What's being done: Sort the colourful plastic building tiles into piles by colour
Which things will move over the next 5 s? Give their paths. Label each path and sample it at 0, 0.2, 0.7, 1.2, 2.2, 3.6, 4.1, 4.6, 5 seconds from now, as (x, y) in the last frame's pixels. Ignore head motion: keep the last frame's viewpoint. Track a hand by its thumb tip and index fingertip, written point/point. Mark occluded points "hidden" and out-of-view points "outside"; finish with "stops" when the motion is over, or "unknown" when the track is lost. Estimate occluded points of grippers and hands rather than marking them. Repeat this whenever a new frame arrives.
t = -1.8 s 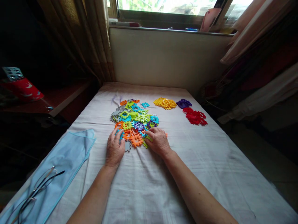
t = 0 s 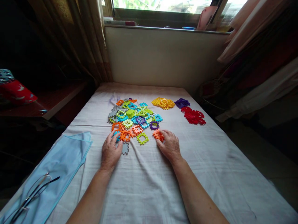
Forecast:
orange lattice tile: (158, 135) (161, 134) (173, 131) (173, 133) (173, 133) hidden hidden hidden hidden
orange round-hole tile: (125, 136) (125, 136) (125, 136) (127, 137) (159, 133) (171, 134) stops
orange window tile: hidden hidden hidden hidden (122, 134) (122, 134) (119, 138) (120, 139) (131, 141)
light blue square tile: (117, 136) (117, 137) (116, 136) (114, 136) (107, 137) stops
left hand: (120, 141)/(120, 134) (119, 140)/(120, 133) (121, 141)/(121, 135) (125, 143)/(127, 141) (136, 149)/(141, 142) (116, 141)/(119, 135) (118, 141)/(119, 140) (119, 138)/(119, 139) (129, 142)/(128, 142)
right hand: (159, 139)/(159, 132) (163, 138)/(162, 133) (161, 137)/(160, 131) (150, 141)/(146, 138) (163, 134)/(162, 131) (178, 132)/(176, 130) (178, 133)/(175, 130) (157, 138)/(152, 137) (143, 146)/(140, 141)

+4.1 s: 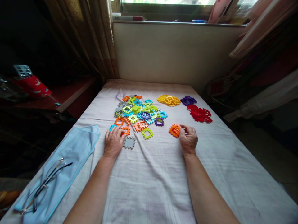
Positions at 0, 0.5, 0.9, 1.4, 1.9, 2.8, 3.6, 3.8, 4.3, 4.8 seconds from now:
orange window tile: (126, 131) (127, 131) (137, 133) (156, 130) (177, 128) (177, 130) (177, 130) (177, 130) hidden hidden
orange open frame tile: (119, 122) (119, 122) (119, 122) (119, 122) (119, 122) (120, 121) (146, 132) (150, 135) (177, 125) (176, 130)
left hand: (124, 135)/(124, 134) (125, 131)/(125, 132) (134, 135)/(134, 135) (143, 143)/(144, 135) (127, 134)/(125, 126) (122, 125)/(115, 117) (143, 138)/(141, 124) (148, 141)/(149, 128) (146, 140)/(148, 128) (125, 128)/(124, 119)
right hand: (183, 129)/(179, 126) (162, 133)/(157, 131) (147, 140)/(144, 135) (159, 131)/(158, 126) (180, 129)/(181, 124) (180, 127)/(179, 123) (158, 133)/(155, 130) (154, 135)/(152, 131) (183, 126)/(181, 124) (188, 128)/(185, 127)

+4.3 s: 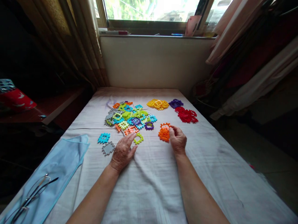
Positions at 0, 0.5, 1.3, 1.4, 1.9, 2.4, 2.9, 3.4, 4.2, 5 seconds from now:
orange toothed tile: (118, 128) (118, 128) (115, 128) (115, 128) (117, 135) (135, 142) (167, 131) (167, 133) hidden hidden
orange cut-out tile: (131, 131) (131, 131) (131, 131) (131, 131) (131, 131) (131, 131) (131, 131) (131, 131) (131, 131) (139, 138)
left hand: (136, 145)/(137, 133) (116, 136)/(114, 127) (117, 129)/(116, 128) (115, 130)/(114, 129) (111, 134)/(111, 136) (129, 142)/(130, 141) (126, 142)/(127, 137) (125, 138)/(126, 134) (128, 136)/(126, 133) (139, 143)/(139, 140)
right hand: (171, 129)/(169, 127) (176, 130)/(174, 129) (176, 129)/(174, 129) (176, 129)/(174, 129) (157, 133)/(154, 132) (141, 142)/(140, 142) (175, 131)/(173, 135) (179, 130)/(174, 130) (172, 129)/(169, 129) (145, 138)/(143, 136)

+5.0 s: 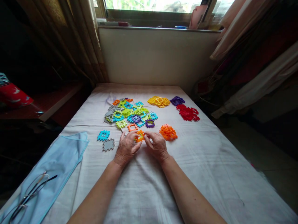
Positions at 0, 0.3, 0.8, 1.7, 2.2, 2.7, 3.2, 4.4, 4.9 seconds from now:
orange cut-out tile: (139, 136) (143, 135) (171, 130) (169, 130) hidden hidden hidden hidden hidden
orange square frame tile: (133, 128) (133, 128) (133, 128) (142, 131) (168, 128) hidden hidden hidden hidden
pile of orange tiles: (168, 133) (168, 133) (168, 133) (168, 133) (168, 133) (167, 130) (174, 128) (201, 131) (201, 131)
left hand: (139, 141)/(139, 137) (140, 141)/(139, 135) (130, 135)/(131, 129) (139, 137)/(141, 134) (139, 138)/(141, 128) (135, 136)/(136, 127) (134, 135)/(135, 127) (130, 134)/(131, 127) (124, 136)/(126, 130)
right hand: (146, 136)/(143, 134) (149, 134)/(147, 131) (180, 127)/(177, 127) (150, 134)/(149, 129) (174, 129)/(172, 124) (161, 131)/(166, 124) (169, 130)/(172, 125) (161, 127)/(160, 123) (151, 127)/(150, 119)

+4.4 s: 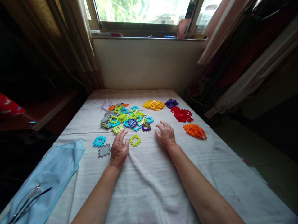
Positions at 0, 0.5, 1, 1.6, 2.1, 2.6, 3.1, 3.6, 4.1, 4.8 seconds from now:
grey solid square tile: (104, 151) (104, 151) (104, 151) (104, 151) (104, 151) (104, 151) (104, 151) (106, 155) (110, 156) (116, 156)
purple square frame tile: (146, 127) (145, 127) (143, 127) (140, 128) (147, 125) (147, 123) (147, 125) (146, 128) (146, 134) (147, 133)
bunch of orange, grey, green and blue tiles: (113, 114) (113, 114) (113, 114) (113, 114) (117, 111) (120, 111) (106, 125) (99, 129) stops
left hand: (126, 139)/(127, 132) (121, 142)/(122, 135) (122, 142)/(124, 136) (130, 148)/(132, 142) (125, 109)/(123, 104) (128, 111)/(125, 109) (108, 131)/(111, 126) (108, 145)/(101, 136) (123, 147)/(123, 137) (114, 141)/(115, 137)
right hand: (156, 130)/(155, 126) (147, 131)/(146, 123) (146, 131)/(145, 127) (143, 131)/(142, 128) (150, 128)/(149, 125) (150, 128)/(149, 125) (149, 129)/(149, 126) (148, 132)/(148, 130) (148, 138)/(148, 137) (150, 135)/(149, 136)

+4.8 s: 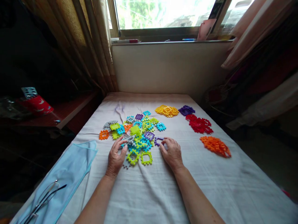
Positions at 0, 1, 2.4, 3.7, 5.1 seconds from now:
purple square frame tile: (159, 142) (164, 140) (170, 139) hidden (155, 143)
left hand: (125, 146)/(126, 142) (114, 141)/(114, 138) (116, 143)/(118, 140) (119, 143)/(120, 141) (119, 143)/(121, 141)
right hand: (162, 144)/(161, 144) (165, 143)/(165, 137) (169, 140)/(172, 137) (144, 149)/(144, 142) (178, 139)/(176, 139)

